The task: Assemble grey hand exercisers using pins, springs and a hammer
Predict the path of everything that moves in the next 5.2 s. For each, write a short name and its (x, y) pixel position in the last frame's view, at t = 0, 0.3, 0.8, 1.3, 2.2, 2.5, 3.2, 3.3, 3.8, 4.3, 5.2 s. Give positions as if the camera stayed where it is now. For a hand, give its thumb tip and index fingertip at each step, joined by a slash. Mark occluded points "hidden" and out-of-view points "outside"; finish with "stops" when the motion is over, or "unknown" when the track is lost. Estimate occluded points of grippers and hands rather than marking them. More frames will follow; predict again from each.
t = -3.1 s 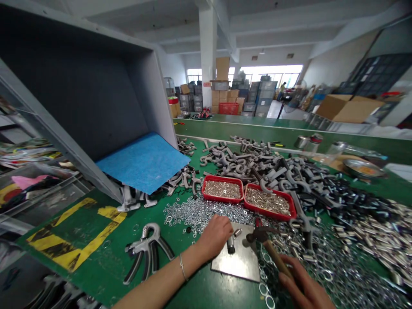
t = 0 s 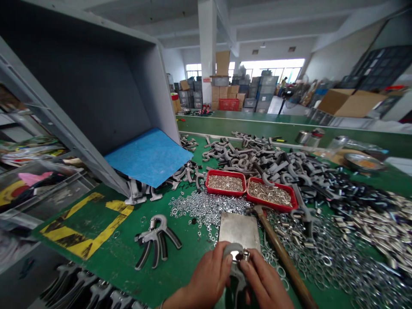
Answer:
wooden-handled claw hammer: (277, 245) (277, 245) (277, 245) (277, 245) (277, 245) (277, 245) (266, 220) (271, 222) (259, 237) (296, 233) (299, 241)
grey exerciser handle with spring: (243, 260) (246, 268) (245, 249) (247, 249) (247, 248) (247, 248) (248, 249) (250, 249) (248, 248) (228, 233) (226, 235)
grey hooked exerciser handle: (232, 257) (237, 263) (235, 250) (235, 247) (236, 249) (237, 249) (246, 231) (247, 232) (239, 236) (242, 242) (241, 247)
red-handled awl: (264, 217) (264, 217) (264, 217) (264, 217) (264, 217) (264, 217) (264, 217) (264, 217) (264, 217) (264, 217) (253, 218)
left hand: (230, 256)/(233, 250) (236, 264)/(240, 253) (245, 217)/(242, 217) (260, 191)/(259, 193) (238, 229)/(238, 232) (238, 229)/(238, 231) (242, 237)/(244, 237) (244, 243)/(245, 238) (241, 249)/(236, 219) (234, 229)/(231, 213) (233, 244)/(228, 229)
right hand: (243, 261)/(237, 266) (239, 263)/(233, 260) (266, 205)/(264, 206) (269, 193)/(269, 194) (258, 226)/(260, 232) (255, 225)/(255, 231) (270, 229)/(275, 232) (271, 230)/(273, 230) (267, 249)/(265, 252) (294, 234)/(295, 239) (244, 216)/(244, 218)

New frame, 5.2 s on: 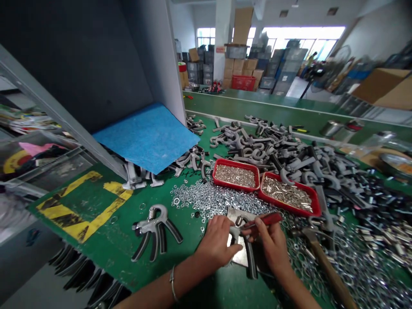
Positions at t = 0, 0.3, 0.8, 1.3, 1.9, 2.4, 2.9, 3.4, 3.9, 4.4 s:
wooden-handled claw hammer: (324, 260) (324, 260) (324, 260) (324, 260) (324, 260) (324, 260) (324, 260) (317, 243) (288, 245) (261, 246)
grey exerciser handle with spring: (232, 235) (233, 234) (234, 237) (233, 242) (233, 242) (232, 249) (232, 249) (228, 259) (234, 247) (234, 247)
grey hooked exerciser handle: (249, 253) (248, 256) (249, 247) (251, 244) (251, 244) (250, 253) (249, 253) (252, 249) stops
red-handled awl: (265, 221) (254, 225) (279, 210) (275, 218) stops
left hand: (239, 247)/(235, 229) (239, 246)/(235, 230) (243, 249)/(237, 227) (236, 173)/(234, 166) (227, 169)/(228, 171) (231, 238)/(229, 233) (243, 231)/(241, 232) (243, 236)/(240, 236) (230, 179)/(230, 178) (225, 172)/(224, 169)
right hand: (257, 220)/(255, 221) (246, 223)/(247, 224) (275, 215)/(278, 223) (248, 181)/(249, 184) (245, 174)/(245, 176) (247, 238)/(244, 239) (248, 237)/(244, 237) (301, 263)/(294, 246) unknown

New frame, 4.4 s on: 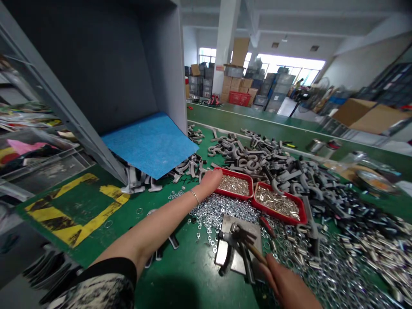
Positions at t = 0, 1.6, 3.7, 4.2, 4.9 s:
wooden-handled claw hammer: (254, 251) (279, 256) (272, 272) stops
grey slotted exerciser handle: hidden hidden (208, 174) (191, 191) (207, 229)
left hand: (223, 180)/(221, 177) (237, 224)/(235, 222) (210, 178)/(207, 179) (197, 193)/(198, 185) (204, 238)/(211, 235)
right hand: (265, 270)/(263, 270) (281, 272)/(272, 270) outside unknown

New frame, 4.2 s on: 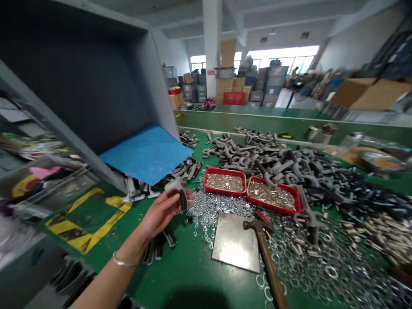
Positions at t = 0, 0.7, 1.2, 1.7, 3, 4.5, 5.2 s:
grey slotted exerciser handle: (178, 191) (202, 227) (202, 230) (206, 230) (221, 264) (210, 251) (228, 262)
steel coil spring: hidden hidden (314, 249) (297, 235) (246, 267) (210, 235) (227, 246)
left hand: (183, 193)/(186, 186) (199, 236)/(206, 233) (207, 234)/(209, 231) (218, 231)/(218, 226) (241, 277)/(239, 271) (219, 246)/(221, 248) (233, 251)/(234, 247)

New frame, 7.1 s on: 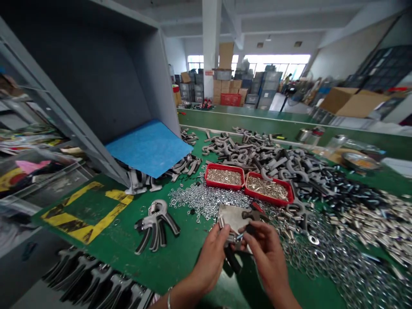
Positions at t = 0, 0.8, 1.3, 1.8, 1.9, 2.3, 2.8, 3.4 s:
wooden-handled claw hammer: (255, 218) (255, 218) (255, 218) (255, 218) (255, 218) (255, 218) (255, 218) (264, 229)
grey slotted exerciser handle: (230, 245) (227, 240) (221, 240) (223, 240) (223, 244) (227, 239) (229, 245) (236, 233)
steel coil spring: (221, 223) (226, 226) (218, 226) (221, 228) (225, 236) (227, 230) (228, 237) hidden
black-knobbed adjusting screw: (245, 233) (236, 245) (233, 248) (234, 248) (232, 251) (235, 244) (235, 247) hidden
left hand: (228, 224)/(234, 223) (231, 231)/(230, 234) (224, 230)/(226, 235) (226, 232)/(227, 237) (230, 237)/(233, 239) (231, 234)/(234, 232) (230, 236)/(233, 236) (248, 222)/(243, 214)
right hand: (247, 236)/(250, 227) (239, 240)/(235, 258) (231, 256)/(233, 250) (230, 252)/(230, 263) (234, 247)/(228, 270) (233, 248)/(232, 260) (238, 242)/(235, 259) (262, 245)/(260, 249)

